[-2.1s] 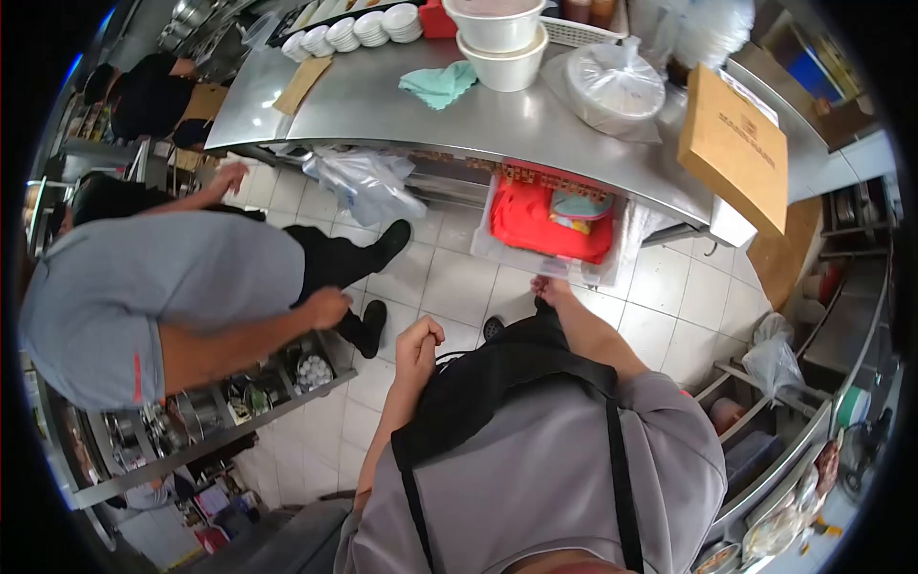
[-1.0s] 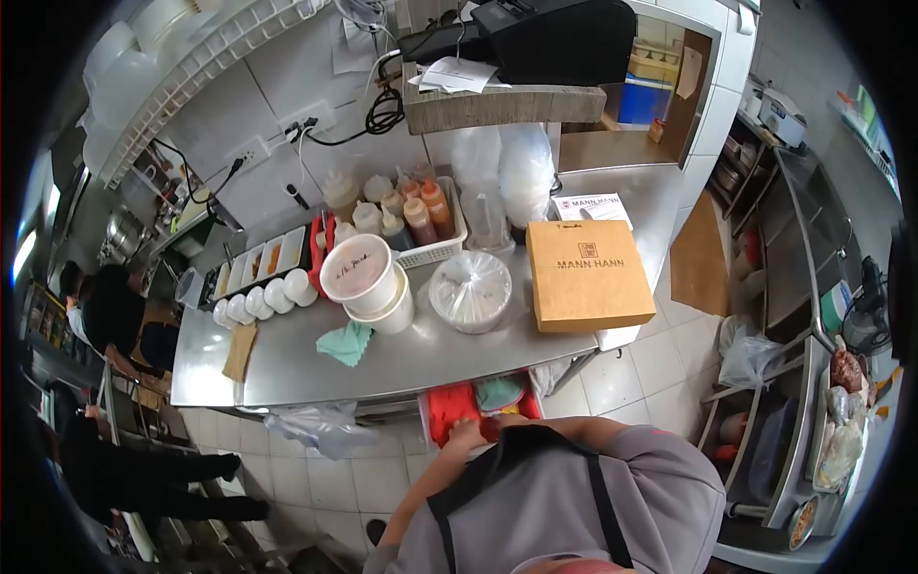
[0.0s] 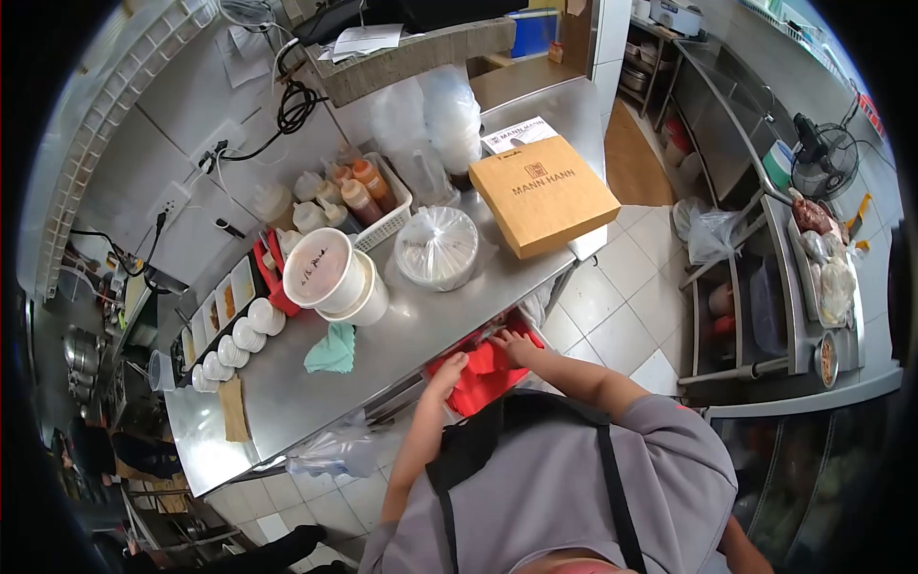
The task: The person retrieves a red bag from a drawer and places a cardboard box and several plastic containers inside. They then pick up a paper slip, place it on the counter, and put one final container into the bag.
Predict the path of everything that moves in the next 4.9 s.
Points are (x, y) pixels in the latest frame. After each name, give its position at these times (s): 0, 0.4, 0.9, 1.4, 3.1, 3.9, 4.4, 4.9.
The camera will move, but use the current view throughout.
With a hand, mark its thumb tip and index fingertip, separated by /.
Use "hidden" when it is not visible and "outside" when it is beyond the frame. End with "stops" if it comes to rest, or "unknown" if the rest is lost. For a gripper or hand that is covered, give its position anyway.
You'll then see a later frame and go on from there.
clear plastic drawer: (488, 373) (488, 373) (488, 373) (469, 351) (458, 343) stops
large red bag: (483, 379) (483, 373) (473, 373) (462, 418) (362, 515) (469, 559) (455, 531) (437, 514)
small red bag: hidden hidden hidden hidden (450, 429) (450, 429) (453, 444) (438, 490)
left hand: (466, 351)/(472, 352) (480, 371)/(473, 385) (500, 386)/(500, 393) (419, 460)/(431, 443) outside (491, 560)/(498, 569) (474, 551)/(478, 551) (447, 511)/(432, 513)
right hand: (505, 370)/(489, 338) (517, 345)/(497, 328) (480, 365)/(475, 350) (476, 341)/(482, 324) (497, 430)/(504, 424) (476, 472)/(474, 470) (479, 469)/(475, 465) (450, 503)/(447, 503)

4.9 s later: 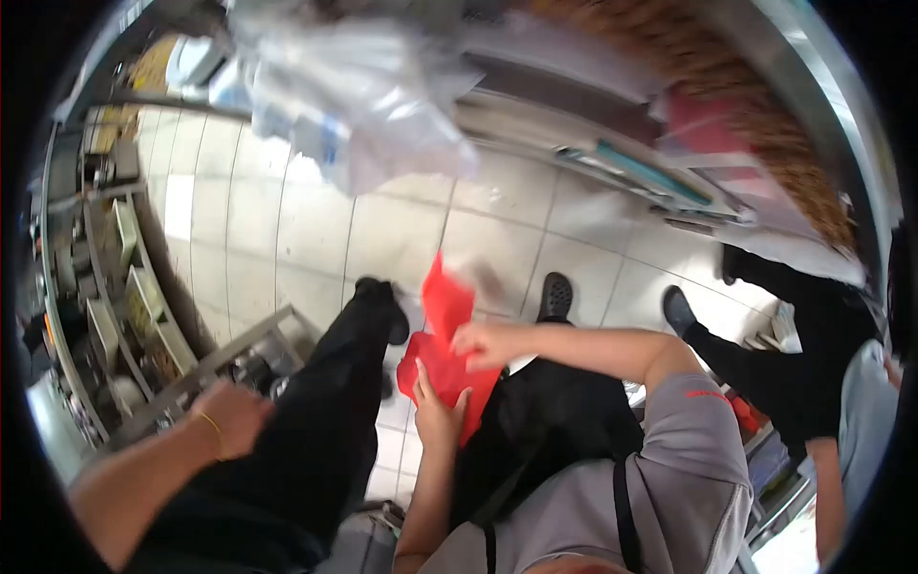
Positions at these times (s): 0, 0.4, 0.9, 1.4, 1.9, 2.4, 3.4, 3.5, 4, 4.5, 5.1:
clear plastic drawer: (732, 179) (721, 182) (710, 270) hidden hidden hidden hidden hidden (887, 260) hidden hidden
large red bag: (448, 385) (590, 442) (607, 566) outside (773, 507) hidden outside outside hidden hidden hidden
small red bag: (448, 309) (587, 346) (635, 384) (655, 458) (793, 457) (792, 421) (730, 253) (730, 253) hidden hidden hidden
left hand: (458, 381)/(428, 362) (535, 438)/(536, 417) (619, 560)/(582, 564) outside (841, 455)/(835, 429) unknown
right hand: (470, 366)/(462, 359) (737, 190)/(736, 182) (707, 299)/(700, 296) outside/(709, 528) unknown

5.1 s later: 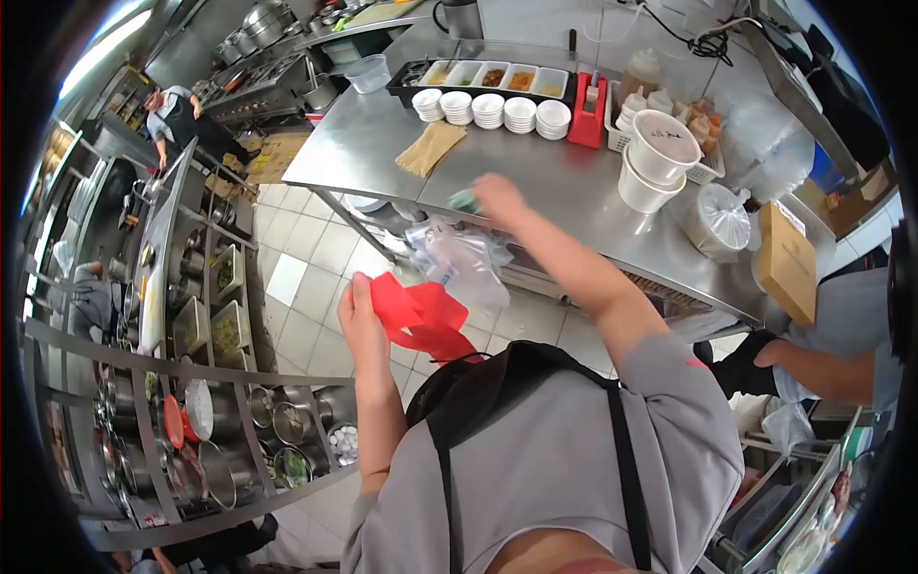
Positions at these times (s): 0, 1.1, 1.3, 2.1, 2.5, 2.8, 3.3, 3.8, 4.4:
large red bag: (423, 316) (555, 310) (563, 316) (547, 333) (545, 321) (541, 312) (528, 333) (533, 343) (532, 317)
green cloth: (466, 201) (561, 178) stops
left hand: (354, 272)/(374, 287) (518, 248)/(526, 262) (551, 271)/(551, 286) (548, 344)/(552, 337) (479, 255)/(485, 248) (379, 211)/(389, 221) (575, 371)/(565, 359) (494, 303)/(493, 285) (422, 272)/(421, 265)
right hand: (485, 196)/(481, 192) (633, 273)/(653, 265) (599, 336)/(604, 332) (562, 337)/(566, 353) (636, 331)/(626, 348) (677, 365)/(677, 370) (580, 341)/(586, 333) (556, 354)/(572, 339) (611, 351)/(609, 341)

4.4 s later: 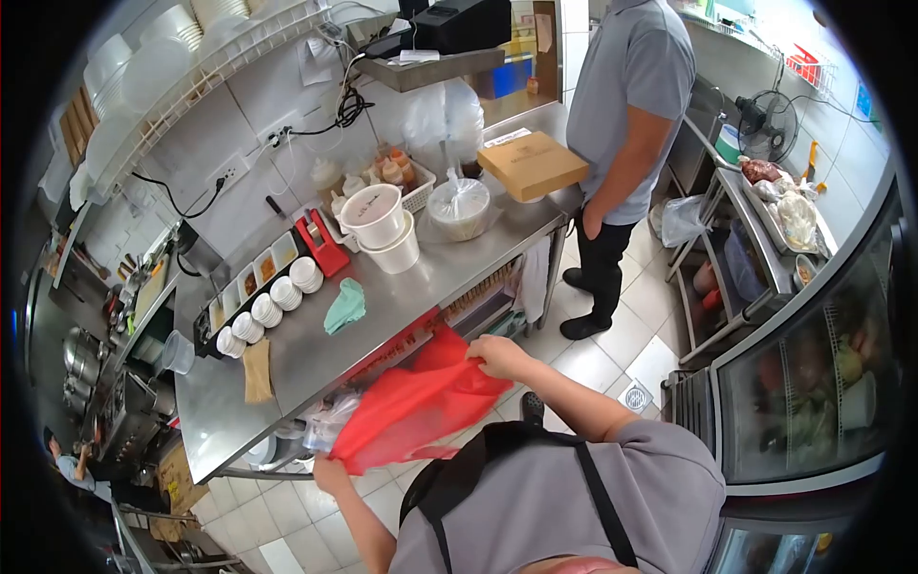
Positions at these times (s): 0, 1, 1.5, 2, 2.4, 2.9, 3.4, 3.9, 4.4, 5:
large red bag: (419, 405) (452, 406) (421, 412) (426, 412) (440, 414) (414, 405) (371, 462) (315, 455) (234, 451) (215, 299)
green cloth: (344, 306) (344, 306) (344, 306) (344, 306) (344, 306) (344, 306) (344, 306) (337, 308) (247, 382) hidden
left hand: (333, 456)/(328, 453) (368, 404)/(379, 394) (347, 417)/(352, 404) (341, 415)/(341, 402) (410, 390)/(392, 373) (347, 465)/(340, 458) (296, 490)/(294, 479) (239, 465)/(239, 464) (161, 470)/(160, 467) (112, 300)/(119, 283)
right hand: (480, 362)/(472, 358) (434, 243)/(475, 167) (668, 243)/(623, 226) (476, 363)/(459, 357) (446, 390)/(447, 376) (498, 353)/(493, 346) (459, 404)/(452, 390) (325, 314)/(331, 304) (260, 383)/(246, 382) (344, 252)/(335, 252)

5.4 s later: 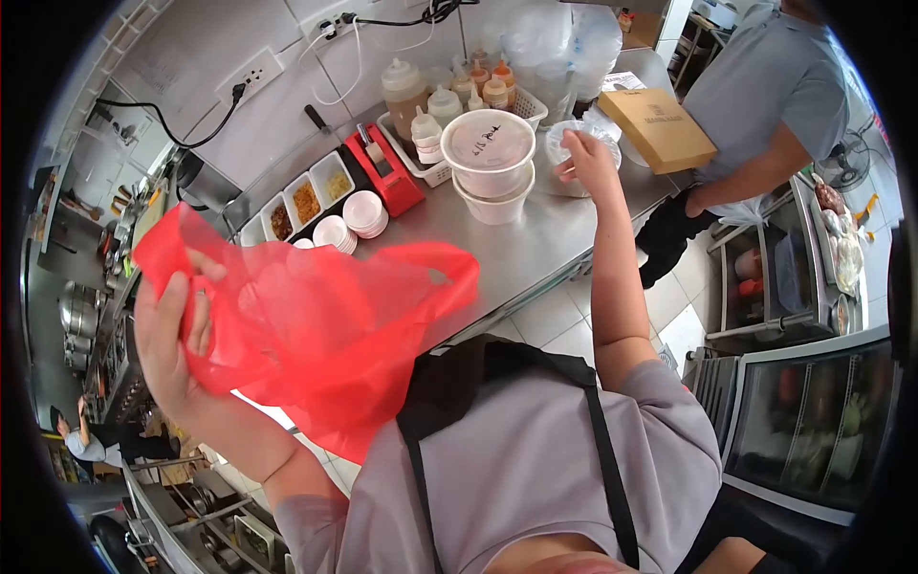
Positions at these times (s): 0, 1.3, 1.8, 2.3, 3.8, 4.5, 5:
large red bag: (316, 330) (333, 330) (351, 241) hidden (331, 348) (408, 304) (401, 307)
plastic-wrapped food container: (578, 152) (574, 172) hidden hidden hidden hidden (418, 263)
left hand: (171, 269)/(183, 232) (365, 117)/(363, 140) (597, 326)/(583, 313) unknown
right hand: (568, 132)/(560, 133) (671, 96)/(645, 108) (288, 234)/(289, 236) unknown

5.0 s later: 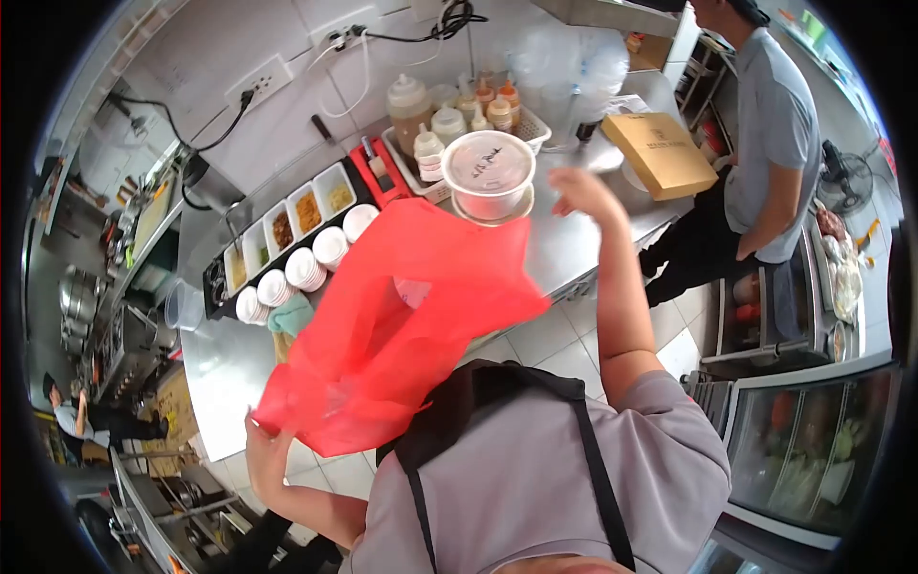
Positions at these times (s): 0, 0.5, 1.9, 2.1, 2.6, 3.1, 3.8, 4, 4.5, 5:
large red bag: (394, 323) (404, 326) (354, 350) (339, 364) (276, 395) (195, 434) (334, 322) (376, 304) (398, 320) (336, 403)
white tub with pinkish labeled lid: (488, 171) (484, 175) (585, 170) stops
white tub with clear marked lid: (493, 211) (493, 211) (499, 186) (508, 185) (538, 157) (303, 355) (351, 336) stops
brown cardboard box: (658, 154) (658, 154) (658, 154) (658, 154) (658, 154) (658, 154) (658, 154) (657, 152) (666, 140) (395, 113)
left hand: (290, 418)/(274, 405) (264, 481)/(237, 421) (208, 487)/(183, 412) (201, 485)/(178, 409) unknown
right hand: (551, 178)/(547, 180) (537, 156)/(531, 147) (528, 200)/(534, 197) (534, 204)/(530, 198) (602, 167)/(596, 124) (324, 296)/(306, 291) (548, 174)/(504, 153) (686, 156)/(692, 150) (684, 180)/(681, 175) (533, 108)/(510, 65)

